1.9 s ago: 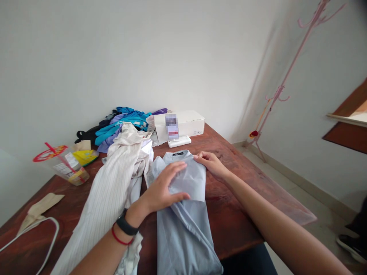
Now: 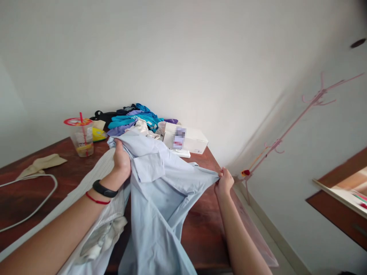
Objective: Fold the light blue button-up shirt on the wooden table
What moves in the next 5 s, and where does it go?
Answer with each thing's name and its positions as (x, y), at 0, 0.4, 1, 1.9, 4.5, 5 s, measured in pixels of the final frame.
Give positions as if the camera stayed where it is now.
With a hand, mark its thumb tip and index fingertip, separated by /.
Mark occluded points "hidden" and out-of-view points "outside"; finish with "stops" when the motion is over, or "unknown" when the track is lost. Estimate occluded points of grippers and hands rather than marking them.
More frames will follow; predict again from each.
light blue button-up shirt: (161, 197) (158, 207) (159, 215) (165, 245) (176, 239) (140, 241)
left hand: (116, 137)/(127, 136) (98, 154)/(81, 145) (154, 262)/(167, 241) outside (140, 190)/(139, 169) (126, 173)/(131, 173)
right hand: (223, 166)/(223, 173) (209, 167)/(208, 169) (181, 183)/(176, 179) unknown

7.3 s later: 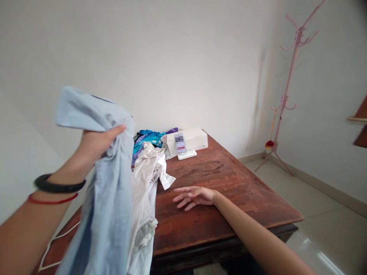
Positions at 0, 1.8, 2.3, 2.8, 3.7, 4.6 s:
light blue button-up shirt: (110, 180) (137, 203) (137, 203) (137, 203) (141, 213) (148, 205)
right hand: (190, 197)/(175, 192) (188, 190)/(178, 184) (188, 190)/(178, 185) (188, 194)/(178, 188) (187, 193)/(178, 189) (185, 185)/(178, 185)

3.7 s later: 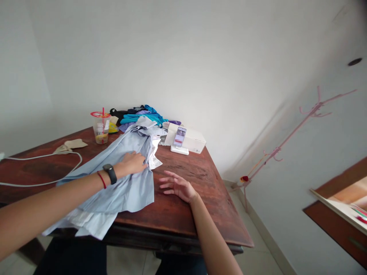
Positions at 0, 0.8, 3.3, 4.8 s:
light blue button-up shirt: (118, 177) (125, 174) (180, 192) (168, 182)
left hand: (148, 162)/(145, 159) (151, 124)/(145, 124) (168, 169)/(171, 168) (144, 141)/(141, 144)
right hand: (174, 180)/(165, 173) (174, 172)/(165, 170) (191, 165)/(190, 166) (200, 164)/(198, 171)

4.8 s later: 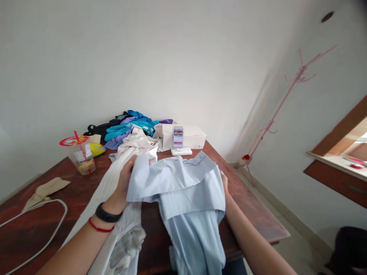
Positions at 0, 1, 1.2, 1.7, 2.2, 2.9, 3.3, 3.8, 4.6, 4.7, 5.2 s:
light blue button-up shirt: (188, 206) (180, 212) (183, 214) (203, 205) (200, 208) (193, 222) (200, 225) (205, 237) (200, 245) (200, 245) (194, 229)
left hand: (141, 162)/(138, 167) (169, 209)/(174, 185) (164, 201)/(172, 180) (155, 190)/(166, 182) (115, 152)/(118, 144) (160, 230)/(162, 219) (188, 225)/(179, 207) (159, 211)/(152, 212) (136, 261)/(137, 244) (145, 240)/(145, 228) (172, 173)/(168, 166)
right hand: (212, 166)/(212, 174) (198, 198)/(190, 197) (212, 181)/(208, 181) unknown

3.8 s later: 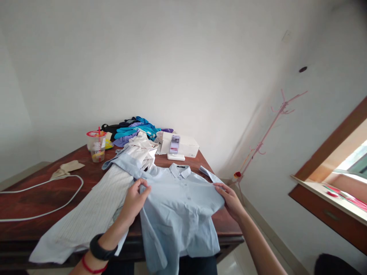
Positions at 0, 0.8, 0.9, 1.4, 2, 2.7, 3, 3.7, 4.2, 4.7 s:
light blue button-up shirt: (181, 208) (177, 218) (177, 218) (176, 215) (179, 196) (179, 206) (180, 207) stops
left hand: (152, 187)/(148, 188) (132, 217)/(133, 211) (140, 205)/(140, 201) (166, 171)/(163, 166) (171, 159)/(167, 161) (153, 160)/(154, 155) (170, 158)/(169, 154) (180, 185)/(179, 176) stops
right hand: (216, 187)/(213, 186) (222, 219)/(221, 215) (219, 211)/(218, 209) (195, 178)/(194, 179) (194, 164)/(196, 167) (192, 168)/(194, 169) (191, 168)/(193, 169) (194, 166)/(193, 170) (196, 164)/(193, 170) (194, 167)/(193, 171)

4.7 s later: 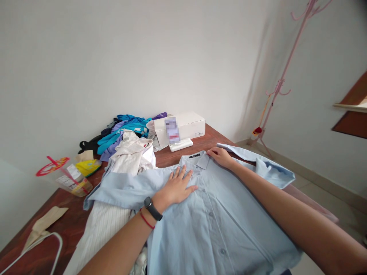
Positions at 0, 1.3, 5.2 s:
light blue button-up shirt: (211, 218) (210, 215) (195, 245)
left hand: (198, 187)/(192, 171) (196, 187)/(192, 171) (192, 169)/(197, 166)
right hand: (208, 151)/(207, 156) (208, 153)/(207, 157) (238, 139)/(232, 129)

